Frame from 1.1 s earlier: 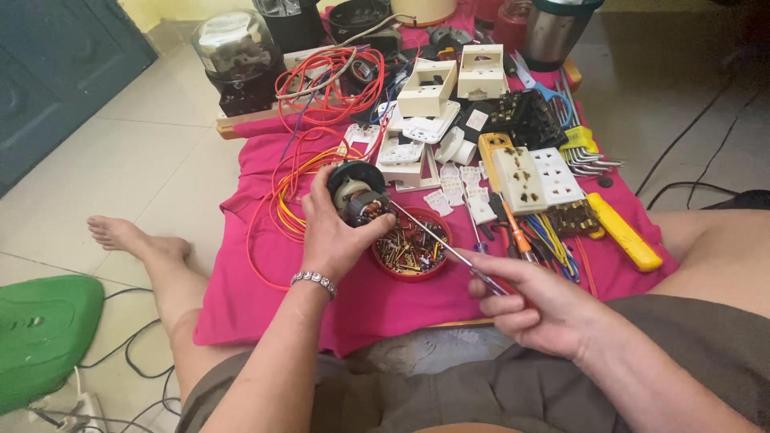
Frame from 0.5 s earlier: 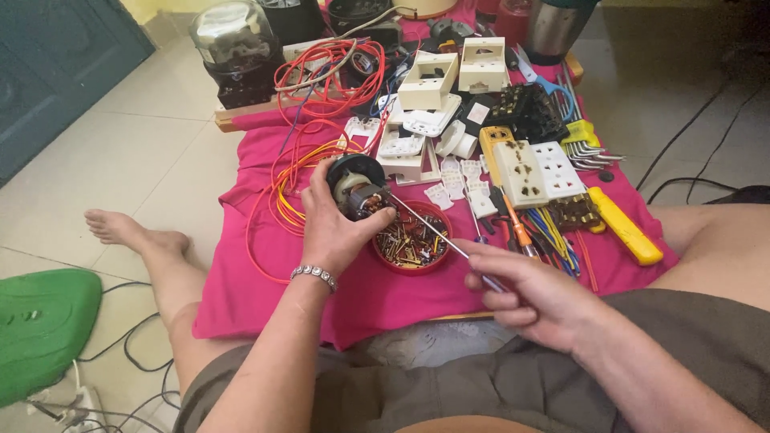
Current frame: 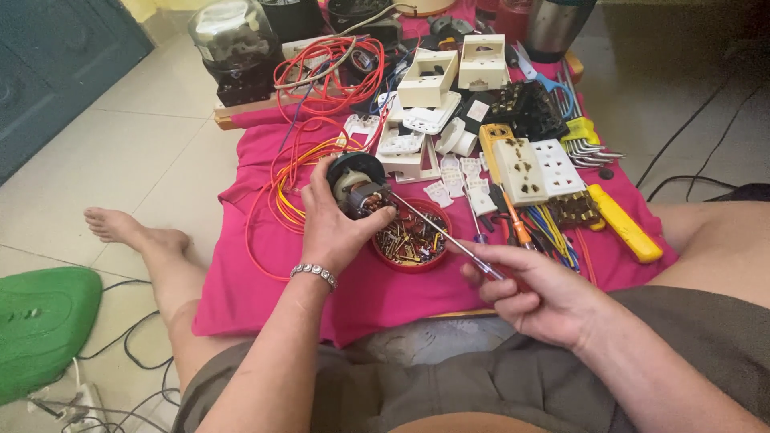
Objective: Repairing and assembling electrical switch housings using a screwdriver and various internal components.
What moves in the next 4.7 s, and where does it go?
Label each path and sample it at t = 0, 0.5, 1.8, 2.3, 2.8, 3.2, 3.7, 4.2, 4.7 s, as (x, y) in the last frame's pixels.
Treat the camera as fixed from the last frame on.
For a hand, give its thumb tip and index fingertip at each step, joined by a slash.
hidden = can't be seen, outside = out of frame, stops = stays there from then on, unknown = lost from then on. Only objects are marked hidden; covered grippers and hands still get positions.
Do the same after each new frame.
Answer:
right hand: (480, 250)/(459, 245) (470, 262)/(458, 254) (476, 264)/(471, 240) (480, 267)/(475, 249) (478, 266)/(474, 246) (477, 265)/(474, 250) (482, 248)/(466, 247) (476, 264)/(469, 246) (480, 268)/(477, 239)

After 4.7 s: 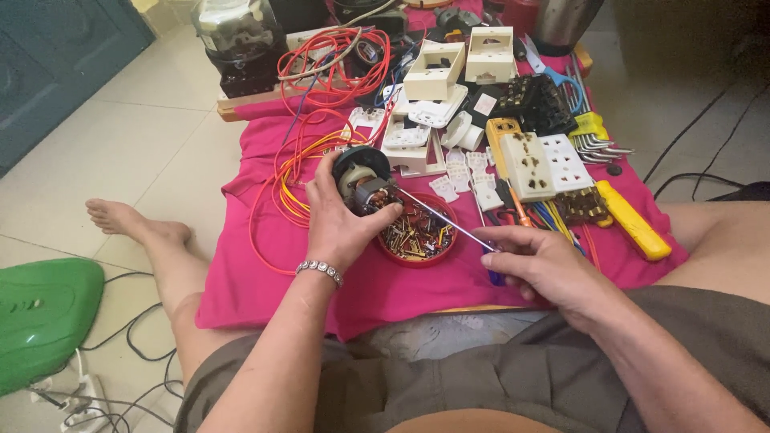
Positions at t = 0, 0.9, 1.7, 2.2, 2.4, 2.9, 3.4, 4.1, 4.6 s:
right hand: (487, 265)/(483, 235) (497, 245)/(481, 248) (490, 265)/(486, 245) (491, 258)/(488, 245) (496, 264)/(485, 251) (492, 270)/(485, 248) (489, 265)/(486, 247) (499, 264)/(490, 260) (490, 260)/(480, 257)

